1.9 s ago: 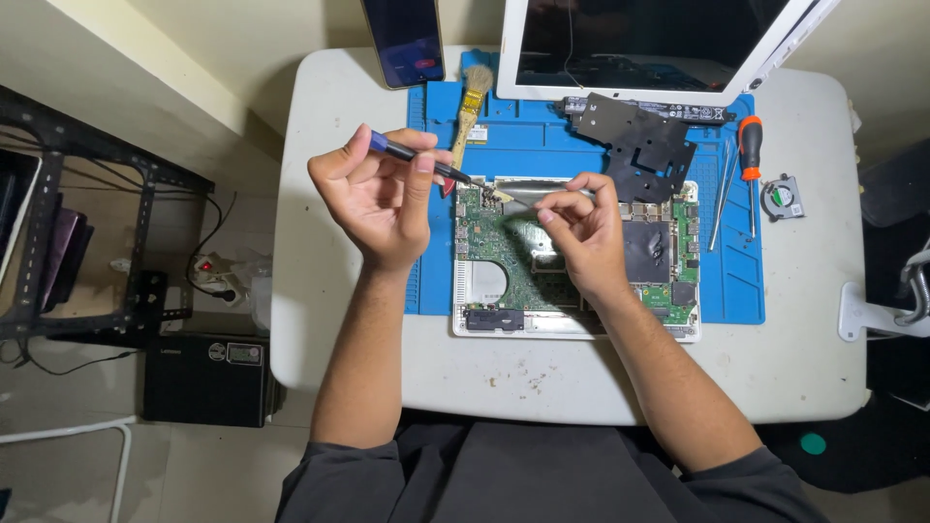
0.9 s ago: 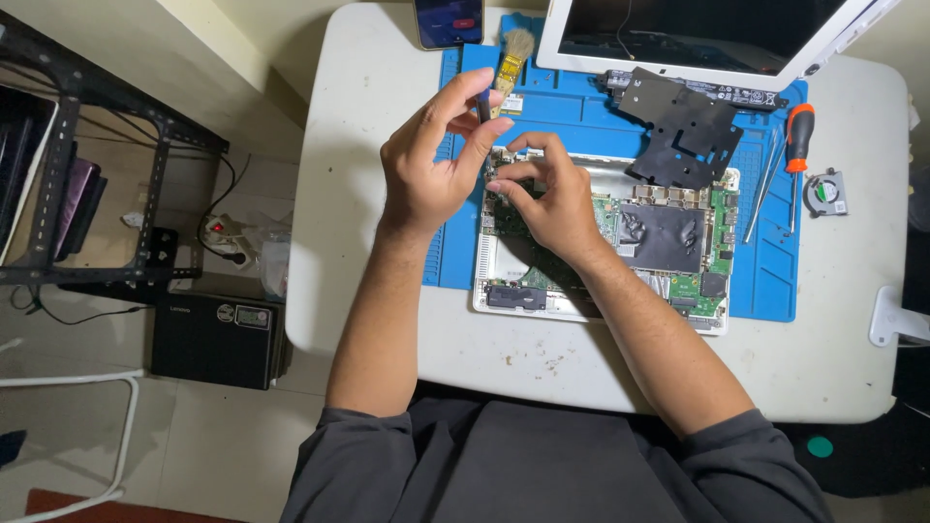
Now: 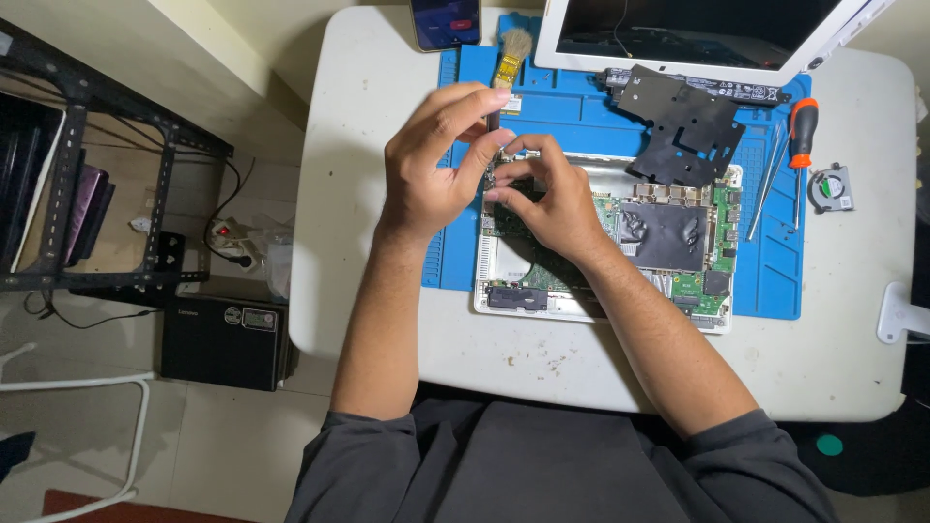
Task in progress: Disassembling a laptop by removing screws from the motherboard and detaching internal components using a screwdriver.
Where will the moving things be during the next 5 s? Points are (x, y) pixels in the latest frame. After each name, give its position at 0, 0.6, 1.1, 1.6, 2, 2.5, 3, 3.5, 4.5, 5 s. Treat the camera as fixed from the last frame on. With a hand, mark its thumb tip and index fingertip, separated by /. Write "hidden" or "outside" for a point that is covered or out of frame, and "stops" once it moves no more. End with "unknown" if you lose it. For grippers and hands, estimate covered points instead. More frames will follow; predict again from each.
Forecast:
black precision screwdriver with blue cap: (493, 125) (513, 138) (510, 158) (498, 155) (488, 154) (475, 151) (498, 152) (485, 166) hidden hidden
left hand: (504, 126)/(502, 99) (527, 144)/(528, 112) (532, 148)/(538, 122) (528, 155)/(519, 135) (510, 158)/(521, 141) (486, 134)/(457, 118) (507, 156)/(499, 141) (485, 170)/(491, 132) (479, 147)/(461, 188) (446, 153)/(439, 191)
right hand: (486, 195)/(512, 151) (492, 158)/(521, 167) (495, 164)/(492, 158) (488, 172)/(506, 150) (493, 169)/(529, 141) (530, 188)/(532, 173) (515, 181)/(517, 171) (519, 182)/(516, 179) (522, 186)/(524, 178) (527, 187)/(521, 179)

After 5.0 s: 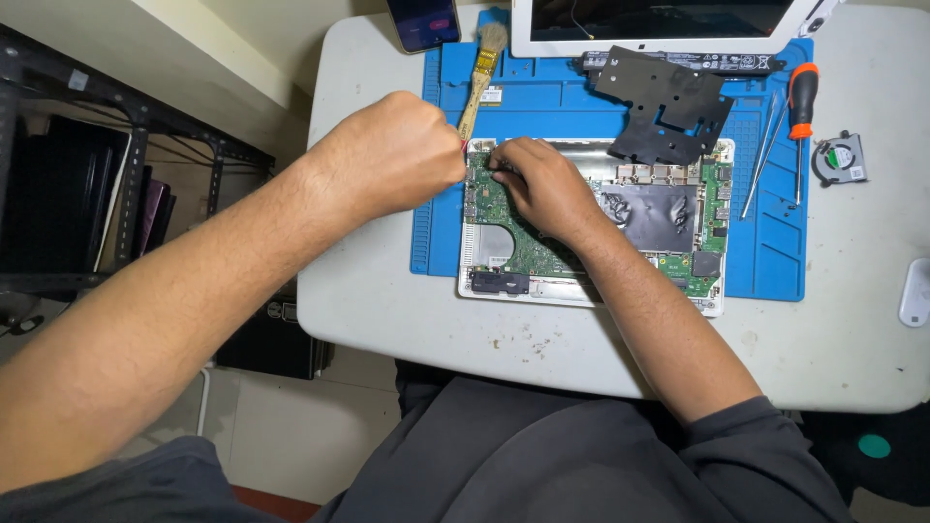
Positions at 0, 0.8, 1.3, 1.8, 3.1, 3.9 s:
black precision screwdriver with blue cap: hidden (383, 202) (398, 214) (417, 209) (418, 220) (385, 224)
left hand: (412, 145)/(405, 180) (367, 215)/(350, 209) (387, 220)/(370, 229) (417, 217)/(399, 215) (399, 232)/(397, 237) (349, 234)/(331, 229)
right hand: (501, 174)/(494, 167) (494, 188)/(477, 185) (470, 186)/(467, 175) (459, 193)/(453, 193) (509, 154)/(531, 134) (488, 184)/(513, 140)

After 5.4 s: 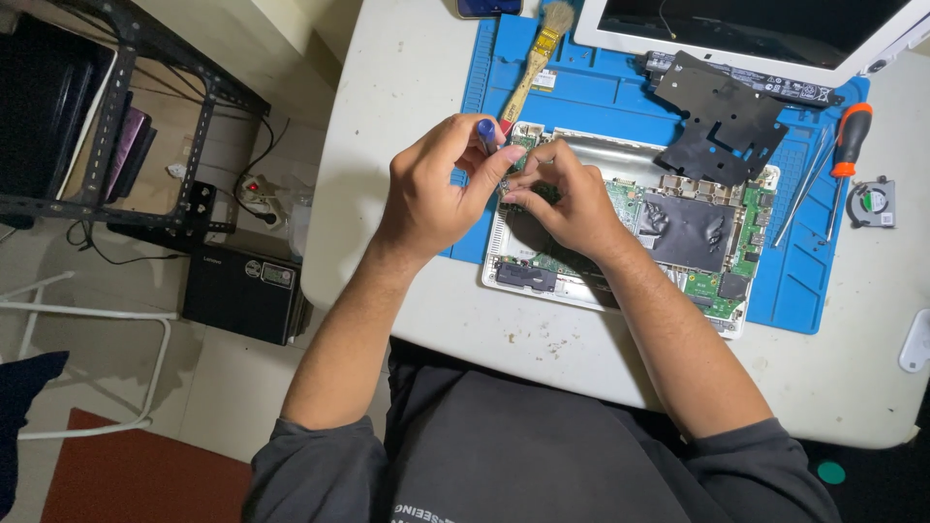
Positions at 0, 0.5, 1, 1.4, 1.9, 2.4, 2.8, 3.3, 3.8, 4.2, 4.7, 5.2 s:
black precision screwdriver with blue cap: (493, 148) (516, 163) hidden hidden hidden hidden hidden hidden hidden (509, 199) (508, 197) hidden
left hand: (516, 145)/(498, 139) (528, 180)/(533, 136) (538, 180)/(547, 147) (528, 167)/(527, 143) (547, 169)/(568, 149) (557, 175)/(572, 156) (554, 179)/(574, 156) (543, 190)/(560, 178) (489, 168)/(494, 191) (464, 163)/(457, 195) (467, 147)/(475, 167) (520, 202)/(468, 182)
right hand: (506, 196)/(524, 172) (507, 197)/(514, 162) (503, 179)/(517, 178) (502, 181)/(512, 169) (539, 175)/(543, 133) (520, 170)/(573, 150) (530, 180)/(549, 158) (548, 183)/(556, 148) (554, 210)/(560, 188) stops

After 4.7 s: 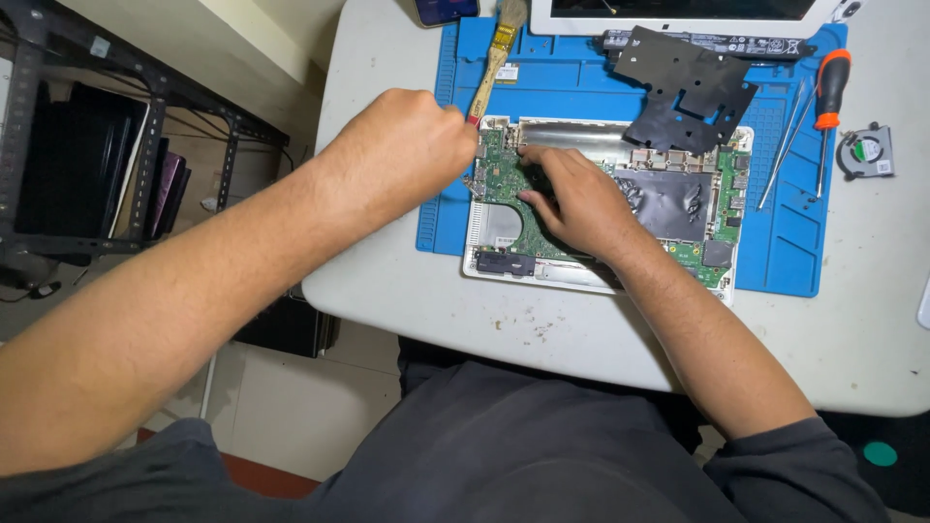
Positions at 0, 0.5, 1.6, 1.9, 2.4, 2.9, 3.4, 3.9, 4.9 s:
black precision screwdriver with blue cap: (466, 182) hidden hidden hidden (464, 184) (464, 182) (462, 166) (460, 145) (477, 214)
left hand: (421, 139)/(431, 156) (478, 186)/(427, 172) (444, 152)/(435, 175) (490, 174)/(431, 159) (436, 148)/(414, 170) (439, 142)/(425, 168) (449, 145)/(434, 167) (443, 136)/(413, 153) (492, 201)/(484, 234)
right hand: (521, 193)/(524, 164) (520, 194)/(525, 165) (521, 194)/(524, 166) (520, 194)/(524, 164) (522, 193)/(523, 163) (538, 185)/(523, 160) (538, 185)/(523, 160) (554, 157)/(549, 133) (543, 187)/(545, 186)

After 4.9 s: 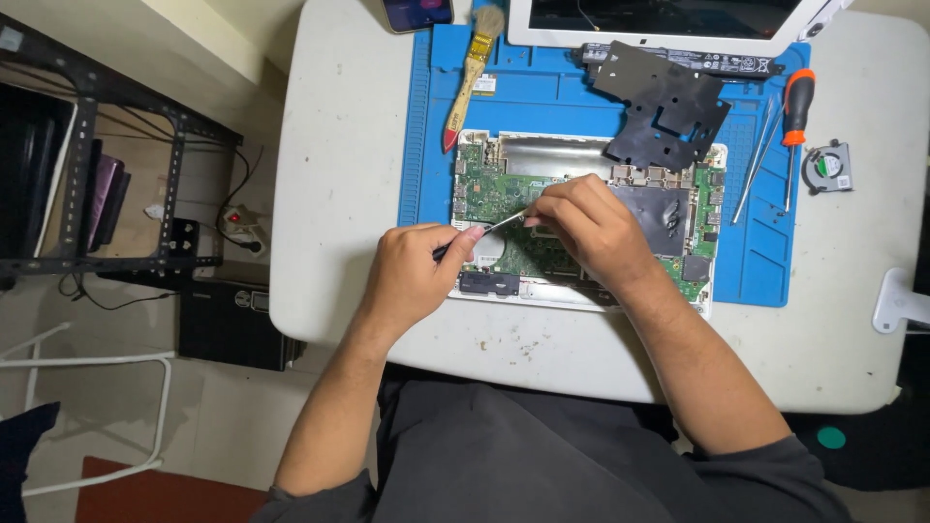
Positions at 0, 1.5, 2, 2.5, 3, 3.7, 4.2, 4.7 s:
black precision screwdriver with blue cap: (462, 241) (466, 337) (453, 334) (449, 290) (456, 243) (487, 201) (511, 195) (516, 201)
left hand: (480, 230)/(471, 263) (461, 334)/(452, 351) (431, 331)/(445, 324) (416, 275)/(419, 283) (432, 221)/(433, 230) (504, 202)/(486, 201) (527, 198)/(509, 198) (533, 208)/(514, 205)
right hand: (529, 211)/(532, 211) (581, 327)/(610, 323) (554, 321)/(573, 307) (523, 296)/(531, 274) (528, 267)/(552, 247) (517, 267)/(533, 239) (523, 266)/(540, 241) (525, 266)/(543, 242)

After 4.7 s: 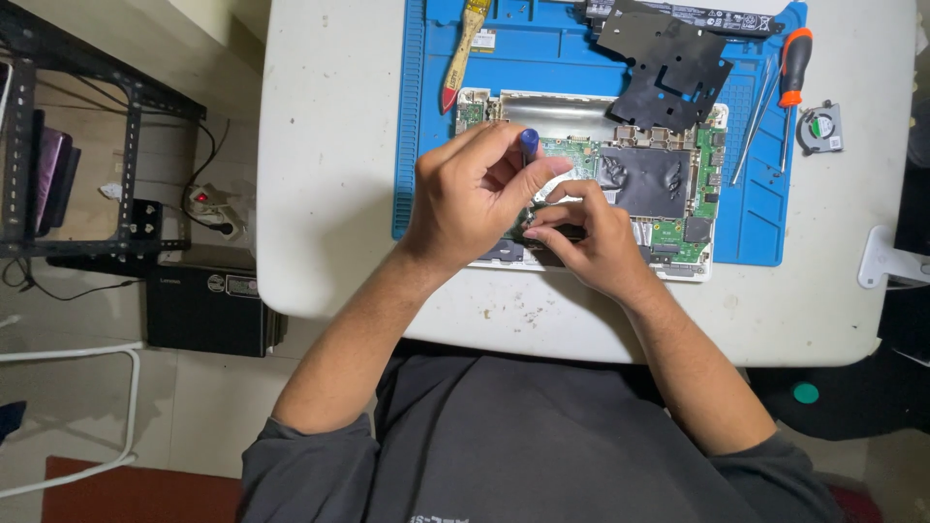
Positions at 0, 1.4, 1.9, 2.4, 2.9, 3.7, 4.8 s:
black precision screwdriver with blue cap: (529, 157) (563, 202) hidden hidden hidden hidden hidden
left hand: (557, 158)/(534, 156) (584, 217)/(591, 194) (572, 226)/(616, 237) (600, 252)/(612, 242) (582, 242)/(605, 235) (575, 246)/(603, 227) (558, 235)/(599, 231)
right hand: (531, 230)/(551, 203) (543, 231)/(557, 209) (560, 224)/(572, 240) (547, 235)/(587, 245) (541, 224)/(579, 236) (534, 257)/(573, 234) (555, 226)/(584, 209)

